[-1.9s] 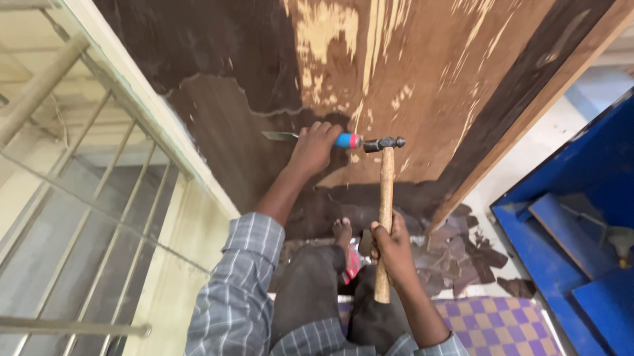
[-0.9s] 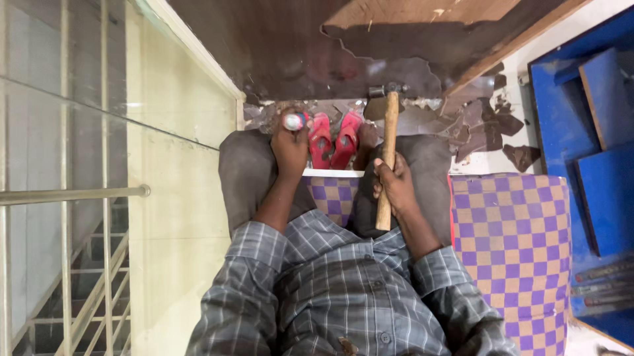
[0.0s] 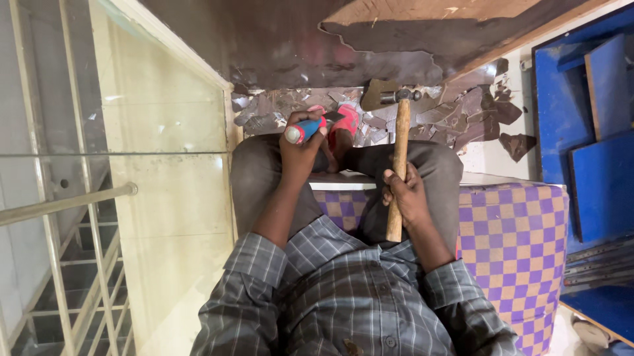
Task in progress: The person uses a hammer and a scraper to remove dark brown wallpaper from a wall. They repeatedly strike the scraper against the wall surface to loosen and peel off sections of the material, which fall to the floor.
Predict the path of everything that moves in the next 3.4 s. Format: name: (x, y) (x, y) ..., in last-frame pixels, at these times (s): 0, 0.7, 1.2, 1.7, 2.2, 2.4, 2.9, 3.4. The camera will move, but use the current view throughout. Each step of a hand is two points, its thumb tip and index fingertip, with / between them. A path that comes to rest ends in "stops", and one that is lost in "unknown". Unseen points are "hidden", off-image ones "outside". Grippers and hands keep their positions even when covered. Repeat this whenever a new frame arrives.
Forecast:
ball-peen hammer with wooden handle: (400, 153) (392, 160) (397, 160) (384, 163) (386, 165) (390, 158) (396, 158) (459, 119)
scraper with blue and red handle: (312, 127) (318, 124) (314, 128) (320, 133) (327, 139) (332, 146) (473, 42) outside
left hand: (324, 130)/(315, 119) (330, 125)/(323, 117) (329, 126)/(323, 120) (336, 130)/(329, 122) (344, 139)/(338, 131) (348, 149)/(345, 140) (482, 63)/(526, 30) unknown
right hand: (387, 173)/(390, 158) (379, 175)/(382, 160) (383, 174)/(387, 161) (369, 180)/(375, 169) (374, 180)/(381, 159) (377, 176)/(383, 159) (380, 173)/(385, 162) (427, 153)/(448, 124)

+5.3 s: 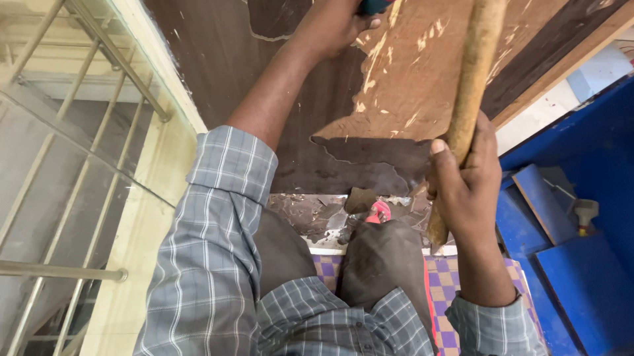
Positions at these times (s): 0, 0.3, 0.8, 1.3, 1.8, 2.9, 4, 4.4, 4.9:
ball-peen hammer with wooden handle: (471, 89) (468, 82) (515, 65) (502, 60) (513, 56) (480, 61) (420, 75) (443, 64) (421, 62)
scraper with blue and red handle: hidden (365, 1) (368, 3) outside outside (337, 20) (356, 7) (355, 4) (354, 1)
right hand: (437, 144)/(461, 109) (433, 148)/(461, 110) (442, 139)/(486, 112) (439, 131)/(481, 97) (445, 121)/(487, 94) (439, 131)/(471, 93) (405, 140)/(439, 106) (412, 129)/(450, 91) (404, 122)/(431, 78)

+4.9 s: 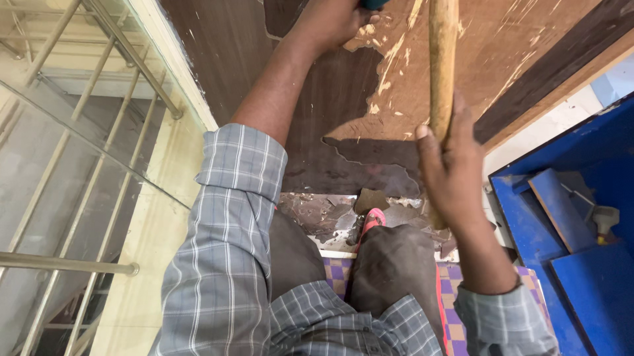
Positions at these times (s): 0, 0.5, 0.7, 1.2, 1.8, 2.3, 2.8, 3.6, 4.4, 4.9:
ball-peen hammer with wooden handle: (442, 69) (444, 75) (491, 67) (484, 63) (459, 84) (429, 181) (438, 202) (459, 210) (460, 205) (481, 202)
scraper with blue and red handle: (371, 4) (368, 3) (369, 3) (362, 3) (368, 50) (346, 197) (365, 139) (390, 107) (386, 108) (408, 65)
left hand: (379, 16)/(371, 2) (377, 12)/(369, 3) (377, 12)/(372, 2) (370, 16)/(361, 1) (369, 66)/(379, 36) (350, 197)/(359, 194) (382, 153)/(390, 149) (395, 120)/(418, 111) (392, 124)/(409, 120) (417, 70)/(439, 51)
right hand: (422, 130)/(452, 86) (427, 129)/(455, 85) (451, 116)/(499, 71) (446, 117)/(485, 71) (431, 146)/(463, 103) (410, 220)/(429, 192) (412, 238)/(430, 217) (428, 239)/(444, 222) (441, 240)/(446, 221) (460, 236)/(468, 218)

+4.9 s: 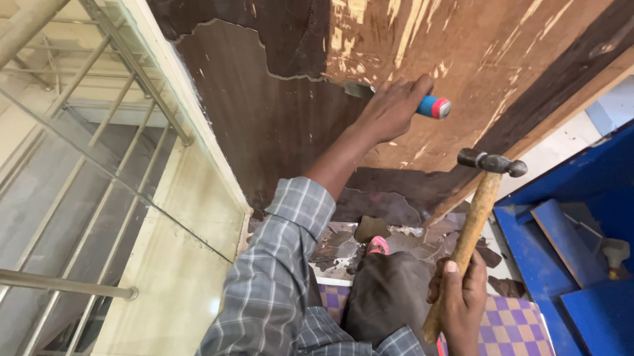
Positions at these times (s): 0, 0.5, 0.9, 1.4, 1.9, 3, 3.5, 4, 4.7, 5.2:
ball-peen hammer with wooden handle: (472, 229) (496, 204) (508, 161) (478, 154) (476, 170) (446, 189) (403, 245) (359, 287) (355, 260) (350, 268)
scraper with blue and red handle: (398, 100) (396, 75) (400, 89) (398, 92) (395, 98) (374, 115) (358, 196) (322, 271) (308, 251) (290, 249)
left hand: (407, 104)/(426, 88) (406, 79)/(422, 57) (421, 99)/(431, 75) (419, 101)/(432, 76) (409, 103)/(427, 82) (388, 122)/(409, 108) (368, 206)/(382, 196) (326, 283)/(336, 278) (316, 256)/(308, 244) (302, 245)/(292, 242)
right hand: (452, 263)/(460, 245) (473, 238)/(479, 222) (480, 194)/(483, 180) (464, 183)/(467, 177) (459, 196)/(459, 190) (427, 209)/(431, 204) (384, 260)/(392, 251) (352, 288)/(352, 290) (339, 273)/(350, 263) (339, 275)/(344, 271)

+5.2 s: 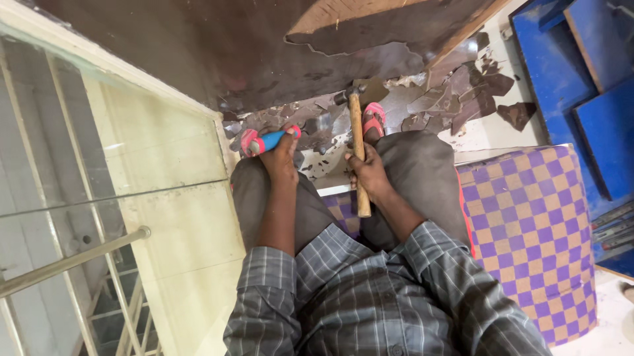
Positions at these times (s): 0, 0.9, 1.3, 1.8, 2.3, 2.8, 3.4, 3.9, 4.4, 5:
ball-peen hammer with wooden handle: (358, 143) (370, 123) (360, 133) (408, 106) (424, 126) (424, 115) (398, 117) (419, 129) (423, 144) (449, 119)
scraper with blue and red handle: (277, 139) (310, 101) (340, 71) (356, 57) (359, 68) (352, 60) (327, 50) (354, 95) (243, 81) outside
left hand: (291, 131)/(277, 129) (321, 108)/(318, 94) (350, 88)/(351, 67) (353, 75)/(363, 48) (361, 84)/(372, 61) (358, 77)/(358, 52) (335, 62)/(330, 38) (352, 111)/(359, 87) (267, 77)/(242, 58) outside
right hand: (346, 156)/(350, 147) (360, 137)/(359, 130) (352, 138)/(350, 135) (391, 130)/(396, 125) (409, 163)/(416, 151) (407, 159)/(416, 145) (394, 155)/(403, 147) (404, 170)/(415, 152) (407, 183)/(415, 166) (429, 165)/(438, 141)

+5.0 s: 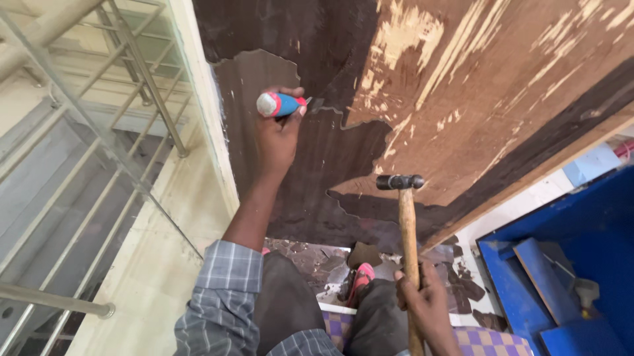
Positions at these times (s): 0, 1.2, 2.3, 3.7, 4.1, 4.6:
ball-peen hammer with wooden handle: (409, 252) (266, 90) (280, 78) (289, 56) (283, 51) (262, 81)
scraper with blue and red handle: (289, 104) (270, 114) (301, 127) (279, 86) (275, 88) (271, 106)
left hand: (302, 108)/(291, 94) (285, 118)/(270, 104) (311, 131)/(302, 121) (292, 95)/(286, 80) (287, 95)/(277, 79) (283, 110)/(278, 99)
right hand: (398, 276)/(404, 265) (306, 122)/(317, 89) (317, 109)/(327, 75) (310, 79)/(328, 55) (296, 69)/(311, 45) (282, 92)/(288, 74)

